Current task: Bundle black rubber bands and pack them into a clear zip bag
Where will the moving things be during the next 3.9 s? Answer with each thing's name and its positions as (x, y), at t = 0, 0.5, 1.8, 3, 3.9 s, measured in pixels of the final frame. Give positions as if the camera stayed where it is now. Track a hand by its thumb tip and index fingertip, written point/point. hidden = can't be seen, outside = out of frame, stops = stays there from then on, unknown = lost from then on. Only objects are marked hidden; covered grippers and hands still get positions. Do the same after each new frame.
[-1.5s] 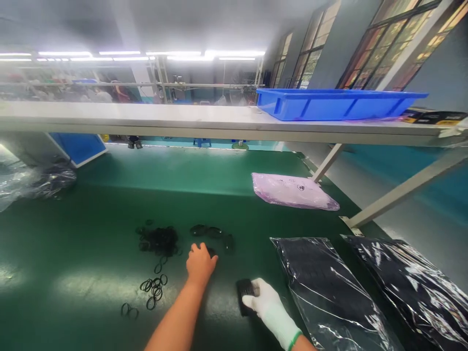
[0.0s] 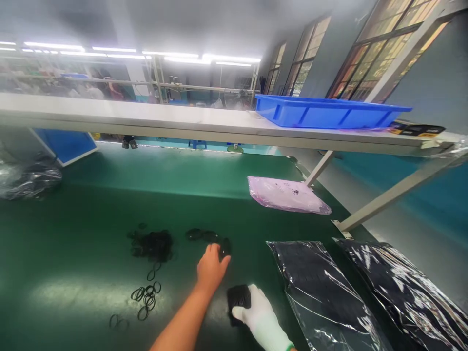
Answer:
black rubber band: (225, 248) hidden (221, 309) (204, 302) (218, 302)
black rubber band: (194, 234) (194, 234) (194, 234) (199, 240) (213, 301)
left hand: (227, 261)/(221, 251) (221, 293)/(228, 287) (222, 338)/(223, 290) (205, 255)/(204, 239) (211, 327)/(212, 281)

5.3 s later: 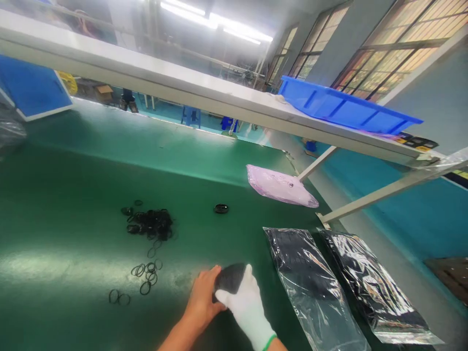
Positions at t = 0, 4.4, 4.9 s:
bundle of black rubber bands: (230, 281) (317, 311) (311, 311)
clear zip bag of black bands: (309, 288) (324, 298) (316, 291)
right hand: (227, 289)/(251, 265) (315, 334)/(330, 308) (322, 318)/(322, 301)

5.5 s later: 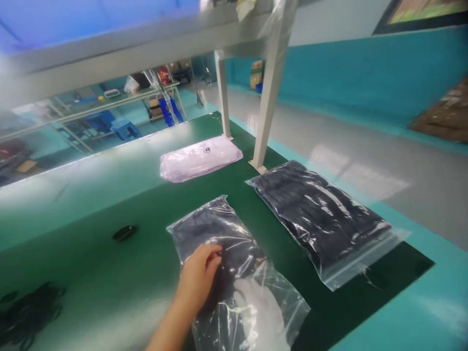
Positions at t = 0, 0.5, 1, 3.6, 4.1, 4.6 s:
bundle of black rubber bands: (223, 285) (220, 292) (213, 290) hidden hidden hidden
clear zip bag of black bands: (230, 273) (223, 265) (215, 265) (217, 287) (224, 285) (227, 279)
left hand: (214, 259)/(219, 254) (203, 295)/(211, 278) (201, 293)/(208, 279) outside outside outside/(223, 348)
right hand: (239, 293)/(235, 284) (229, 293)/(236, 284) unknown

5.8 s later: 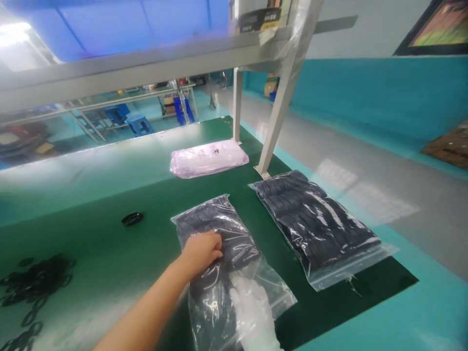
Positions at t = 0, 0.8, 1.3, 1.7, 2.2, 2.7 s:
left hand: (220, 253)/(217, 250) (209, 273)/(213, 258) (205, 274)/(211, 259) (202, 274)/(210, 259) (207, 272)/(207, 259) (201, 275)/(208, 259)
right hand: (237, 289)/(233, 280) (234, 288)/(234, 279) (221, 286)/(223, 277) (221, 282)/(223, 274) (224, 296)/(217, 278) (223, 282)/(223, 273)

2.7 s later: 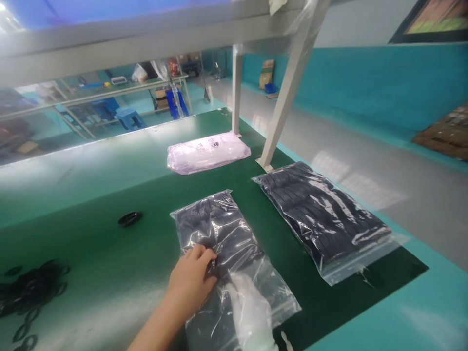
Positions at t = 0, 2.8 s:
clear zip bag of black bands: (228, 263) (212, 256)
left hand: (209, 277)/(215, 259) (166, 273)/(171, 268)
right hand: (232, 283)/(231, 273) (203, 296)/(197, 276)

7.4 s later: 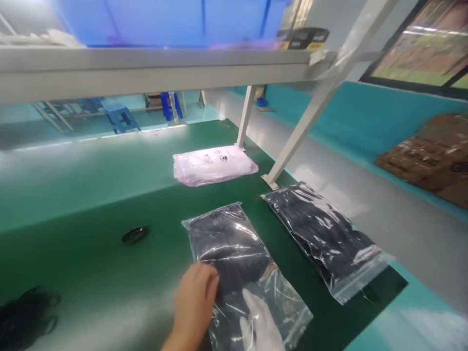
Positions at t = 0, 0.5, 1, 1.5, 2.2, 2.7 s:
clear zip bag of black bands: (240, 275) (239, 275) (236, 273) (236, 267) (233, 257) (236, 262)
left hand: (213, 275)/(214, 278) (227, 272)/(232, 260) (227, 270)/(231, 258) (231, 263)/(237, 247) (260, 258)/(266, 238) (231, 283)/(238, 258)
right hand: (246, 316)/(245, 291) (242, 294)/(248, 282) (245, 282)/(247, 281) (247, 293)/(253, 274) (252, 283)/(262, 260) (249, 305)/(245, 276)

